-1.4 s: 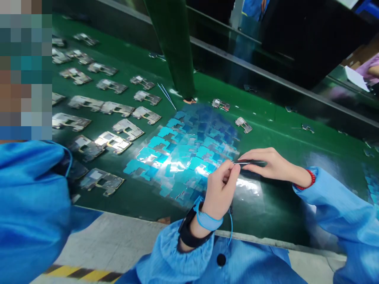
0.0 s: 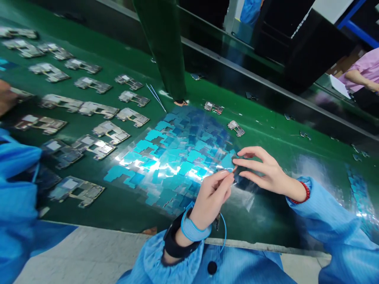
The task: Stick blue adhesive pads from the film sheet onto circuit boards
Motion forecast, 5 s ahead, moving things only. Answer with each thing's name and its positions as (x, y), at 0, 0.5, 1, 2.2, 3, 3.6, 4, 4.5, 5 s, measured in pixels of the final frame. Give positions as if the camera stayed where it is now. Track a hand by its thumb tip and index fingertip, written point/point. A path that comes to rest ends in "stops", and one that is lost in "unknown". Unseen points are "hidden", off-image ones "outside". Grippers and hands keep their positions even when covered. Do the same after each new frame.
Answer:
circuit board with metal shields: (217, 221) (217, 210) hidden (239, 178) (241, 177) (241, 172) stops
blue copper-backed adhesive pad: (236, 164) (273, 153) (245, 179) hidden (265, 175) (237, 214) (216, 219) (210, 223) (213, 224)
left hand: (234, 175)/(226, 194) (227, 165)/(225, 183) (243, 181)/(238, 181) (234, 177)/(240, 174) (234, 173)/(236, 167) (237, 177)/(237, 166) (241, 180)/(240, 168) (240, 183)/(241, 167) (240, 184)/(241, 166)
right hand: (243, 174)/(235, 163) (271, 154)/(270, 155) (245, 177)/(243, 175) unknown

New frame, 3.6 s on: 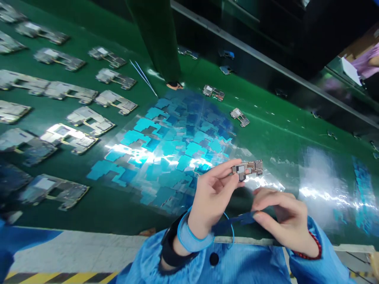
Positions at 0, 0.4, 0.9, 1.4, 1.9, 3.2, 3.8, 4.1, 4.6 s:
circuit board with metal shields: (248, 170) (252, 173) (251, 173) (250, 172) (249, 171) (250, 171) (252, 181) stops
blue copper-backed adhesive pad: (244, 219) (220, 224) (213, 229) (217, 233) (216, 240) (211, 233) (215, 241) stops
left hand: (243, 175)/(243, 163) (249, 179)/(247, 165) (247, 183)/(247, 163) (246, 184)/(249, 164) (247, 184)/(250, 164) (241, 181)/(246, 164) (249, 188)/(255, 168) (247, 188)/(256, 169) (246, 189)/(258, 169)
right hand: (254, 213)/(257, 211) (232, 211)/(245, 187) (253, 180)/(254, 173) (252, 180)/(251, 174) (252, 180)/(250, 174) (251, 182)/(249, 183) (249, 180)/(248, 184) (249, 183)/(248, 186) (248, 185)/(248, 190)

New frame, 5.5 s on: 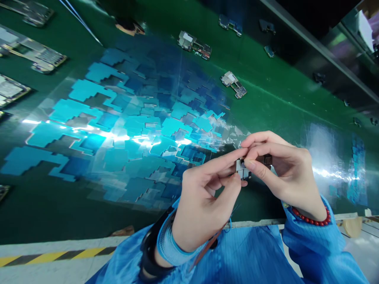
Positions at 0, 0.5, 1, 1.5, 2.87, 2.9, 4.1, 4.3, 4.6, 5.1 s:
circuit board with metal shields: (251, 166) (252, 166) (251, 166) (251, 164) (254, 161) stops
blue copper-backed adhesive pad: (205, 251) (206, 250) (207, 249) (215, 237) (206, 225) (203, 227) (254, 158) stops
left hand: (246, 175)/(255, 152) (243, 174)/(252, 149) (244, 171)/(249, 149) (247, 169)/(255, 152) (242, 158)/(243, 148) (242, 157)/(244, 148) (243, 172)/(249, 142) (241, 179)/(251, 142) (240, 178)/(250, 141) (248, 174)/(246, 141)
right hand: (247, 164)/(246, 168) (247, 164)/(247, 168) (246, 165)/(245, 166) (246, 166)/(245, 167) (268, 176)/(263, 168) (264, 181)/(259, 172) (271, 159)/(275, 155) stops

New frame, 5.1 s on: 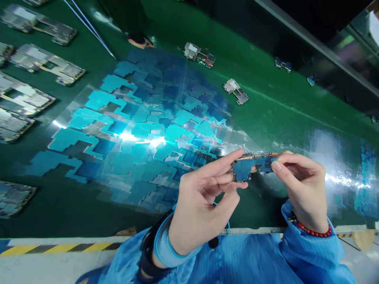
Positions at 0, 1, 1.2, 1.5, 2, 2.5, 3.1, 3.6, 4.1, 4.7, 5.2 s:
circuit board with metal shields: (252, 166) (253, 164) (253, 163) (253, 163) (257, 162) (270, 163) (272, 162) (306, 154) (283, 68) (335, 78) (335, 78)
blue copper-backed adhesive pad: (252, 167) (253, 165) (252, 164) (253, 163) (257, 163) (269, 164) (272, 162) (306, 154) (283, 68) (335, 78) (335, 78)
clear film sheet: hidden hidden hidden hidden hidden hidden hidden (266, 194) (266, 194) (279, 177) (284, 206)
blue copper-backed adhesive pad: hidden hidden hidden hidden hidden hidden hidden hidden hidden (264, 168) (261, 158)
left hand: (245, 183)/(245, 150) (249, 180)/(246, 152) (249, 177)/(247, 151) (246, 175)/(248, 154) (243, 171)/(241, 155) (239, 171)/(240, 153) (244, 169)/(240, 152) (237, 162)/(240, 153) (233, 160)/(239, 161) (230, 152)/(231, 161) (251, 165)/(248, 156)
right hand: (270, 167)/(273, 166) (270, 167)/(273, 166) (269, 167)/(272, 166) (268, 168)/(271, 167) (266, 166)/(270, 163) (268, 163)/(272, 166) (265, 162)/(271, 146) (300, 143)/(289, 145) (284, 79)/(285, 69) (273, 173)/(273, 159) (264, 201)/(261, 170)

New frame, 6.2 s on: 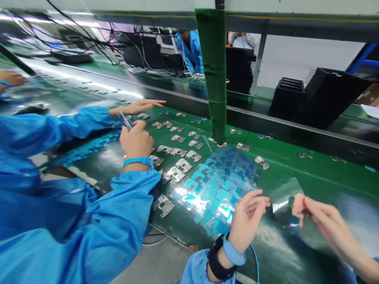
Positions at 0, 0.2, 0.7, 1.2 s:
clear film sheet: (287, 203) (338, 204) (358, 237) hidden
blue copper-backed adhesive pad: (298, 208) (348, 207) (340, 212) (283, 220)
left hand: (263, 199)/(259, 193) (261, 198)/(257, 192) (273, 211)/(272, 213) (273, 215)/(275, 224)
right hand: (307, 202)/(299, 218) (356, 203)/(348, 215) (349, 221)/(346, 219) (295, 225)/(292, 207)

